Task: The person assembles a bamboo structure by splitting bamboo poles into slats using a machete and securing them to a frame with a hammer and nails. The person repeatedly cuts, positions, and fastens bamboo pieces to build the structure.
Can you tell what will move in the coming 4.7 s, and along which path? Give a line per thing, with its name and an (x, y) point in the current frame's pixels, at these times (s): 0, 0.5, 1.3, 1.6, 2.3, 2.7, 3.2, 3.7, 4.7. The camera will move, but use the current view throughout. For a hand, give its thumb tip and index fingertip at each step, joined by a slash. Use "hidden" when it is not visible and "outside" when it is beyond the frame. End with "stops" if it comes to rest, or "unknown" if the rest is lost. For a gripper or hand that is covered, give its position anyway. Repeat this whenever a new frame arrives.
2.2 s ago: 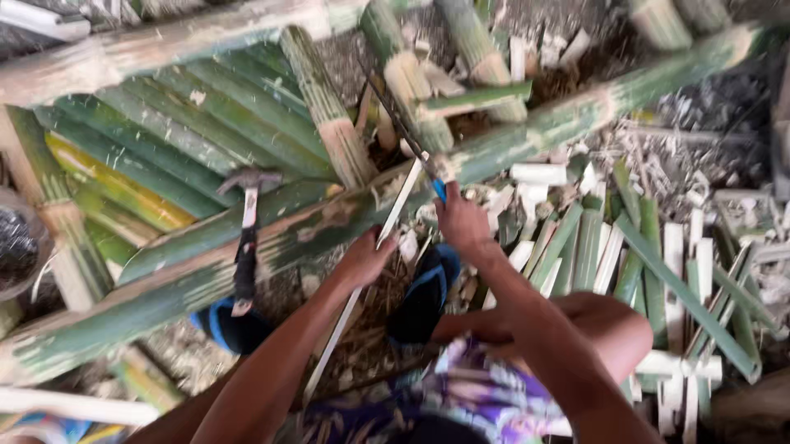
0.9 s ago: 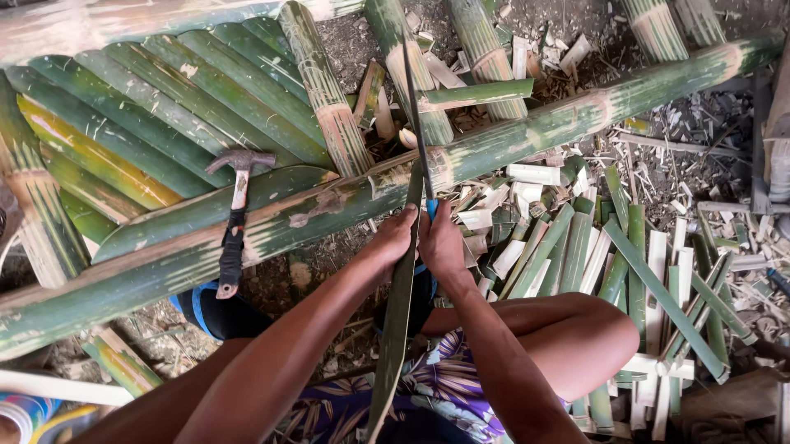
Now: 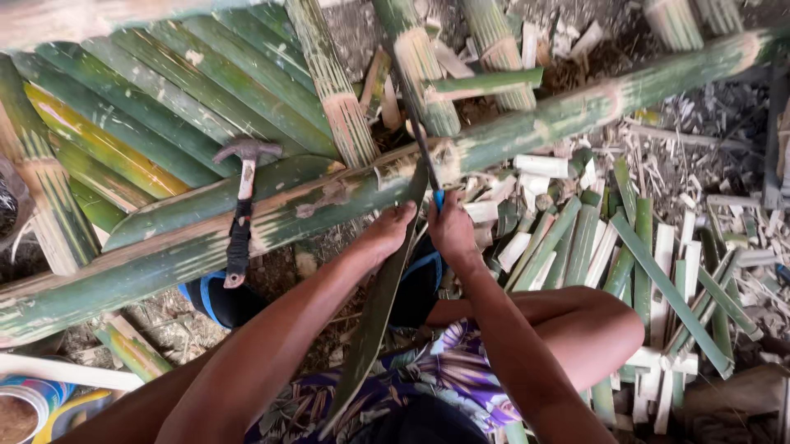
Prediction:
machete with blue handle: (421, 141) (418, 148) (428, 145) (413, 181) (420, 131) (344, 99) (348, 92) (352, 88) (444, 153)
green bamboo slat with tapered ends: (383, 294) (367, 299) (294, 252) (276, 252) (202, 157) (136, 48) (160, 46) (155, 43) (394, 300)
left hand: (412, 203)/(408, 221) (409, 210)/(405, 226) (376, 237)/(364, 191) (357, 199)/(371, 174) (295, 155)/(294, 113) (216, 49)/(217, 17) (189, 54)/(170, 24) (187, 51)/(169, 19) (420, 225)/(414, 242)
right hand: (430, 201)/(446, 196) (432, 202)/(449, 188) (441, 214)/(455, 193) (449, 229)/(454, 216) (421, 189)/(428, 183) (346, 157)/(345, 152) (345, 152)/(347, 153) (346, 151)/(348, 151) (438, 224)/(450, 216)

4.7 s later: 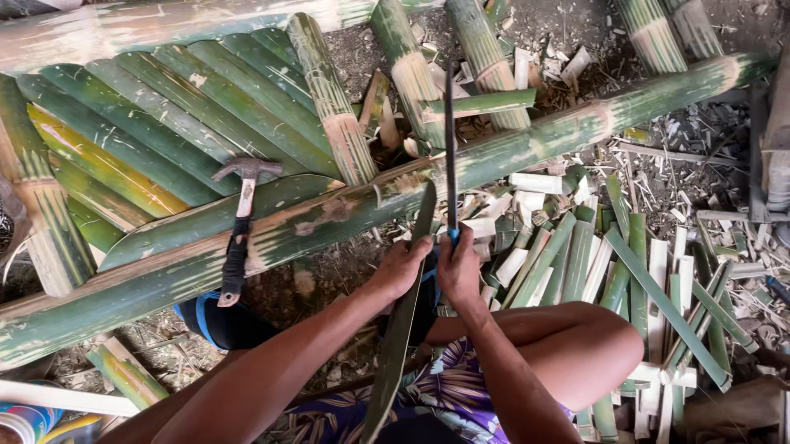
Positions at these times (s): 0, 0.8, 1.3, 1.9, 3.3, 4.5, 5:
machete with blue handle: (451, 166) (426, 153) (431, 152) (429, 162) (442, 183) (472, 177) (462, 191)
green bamboo slat with tapered ends: (401, 314) (401, 317) (386, 312) (375, 311) (317, 258) (259, 183) (152, 87)
left hand: (428, 238)/(421, 255) (427, 228)/(421, 261) (418, 231)/(410, 246) (415, 237)/(406, 248) (379, 247)/(354, 215) (319, 202)/(340, 163) (212, 82)/(201, 43)
right hand: (445, 237)/(456, 229) (434, 220)/(446, 217) (440, 215)/(452, 214) (439, 213)/(452, 209) (453, 220)/(460, 210) (469, 205)/(488, 200) (302, 170)/(302, 152)

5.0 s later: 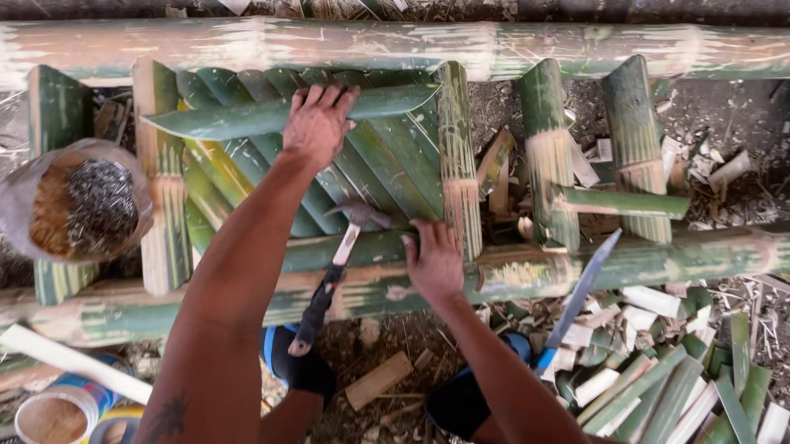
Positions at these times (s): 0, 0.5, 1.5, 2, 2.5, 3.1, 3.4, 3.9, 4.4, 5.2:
green bamboo slat with tapered ends: (291, 113) (307, 85) (295, 105) stops
claw hammer with black grip: (334, 269) (334, 269) (286, 294) (120, 405) outside (71, 421) (208, 306) (420, 161) (441, 181) (422, 144)
small bunch of nails: hidden hidden hidden hidden hidden (55, 376) (216, 267) hidden hidden (413, 155)
left hand: (351, 126)/(354, 88) (350, 98)/(362, 68) (75, 282)/(78, 296) (73, 419)/(77, 408) (44, 417)/(58, 413) (41, 388)/(60, 371) (213, 275)/(225, 265) (351, 140)/(355, 128) (383, 127)/(381, 114) (377, 103)/(380, 91)
right hand: (411, 239)/(416, 221) (406, 214)/(412, 216) (297, 263)/(307, 247) (178, 356)/(167, 327) (156, 391)/(140, 360) (148, 352)/(144, 348) (234, 260)/(241, 260) (411, 170)/(417, 175) (437, 194)/(441, 202) (423, 167)/(432, 165)

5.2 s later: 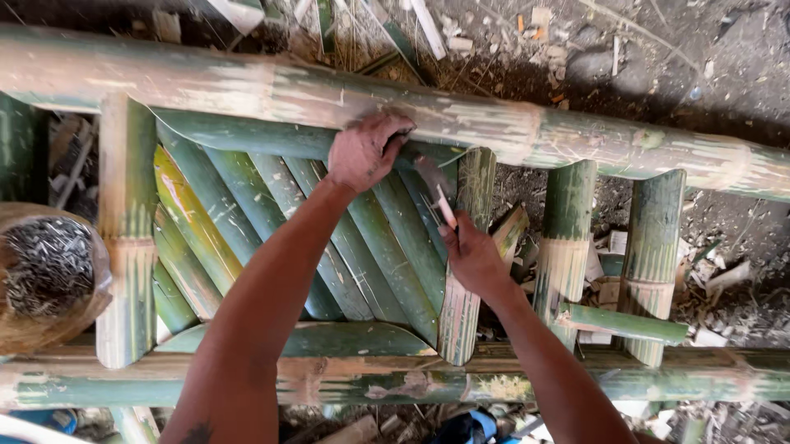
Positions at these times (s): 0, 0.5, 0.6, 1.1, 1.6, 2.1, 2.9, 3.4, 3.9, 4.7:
claw hammer with black grip: (452, 227) (483, 206) (484, 206) (488, 208) (469, 202) (468, 204) (470, 198) (471, 193) (469, 198) (469, 182)
left hand: (400, 140)/(406, 126) (410, 149)/(412, 141) (409, 150)/(414, 140) (409, 148)/(410, 140) (408, 149)/(409, 138) (405, 151)/(409, 142) (407, 173)/(409, 143) (384, 156)/(392, 128) (381, 157)/(387, 130) (376, 149)/(379, 124)
right hand: (442, 227)/(451, 222) (483, 212)/(484, 213) (486, 212)/(486, 216) (486, 216)/(480, 201) (469, 209)/(472, 210) (472, 212)/(476, 216) (476, 209)/(481, 210) (477, 201)/(485, 205) (479, 201)/(477, 195) (470, 184)/(476, 182)

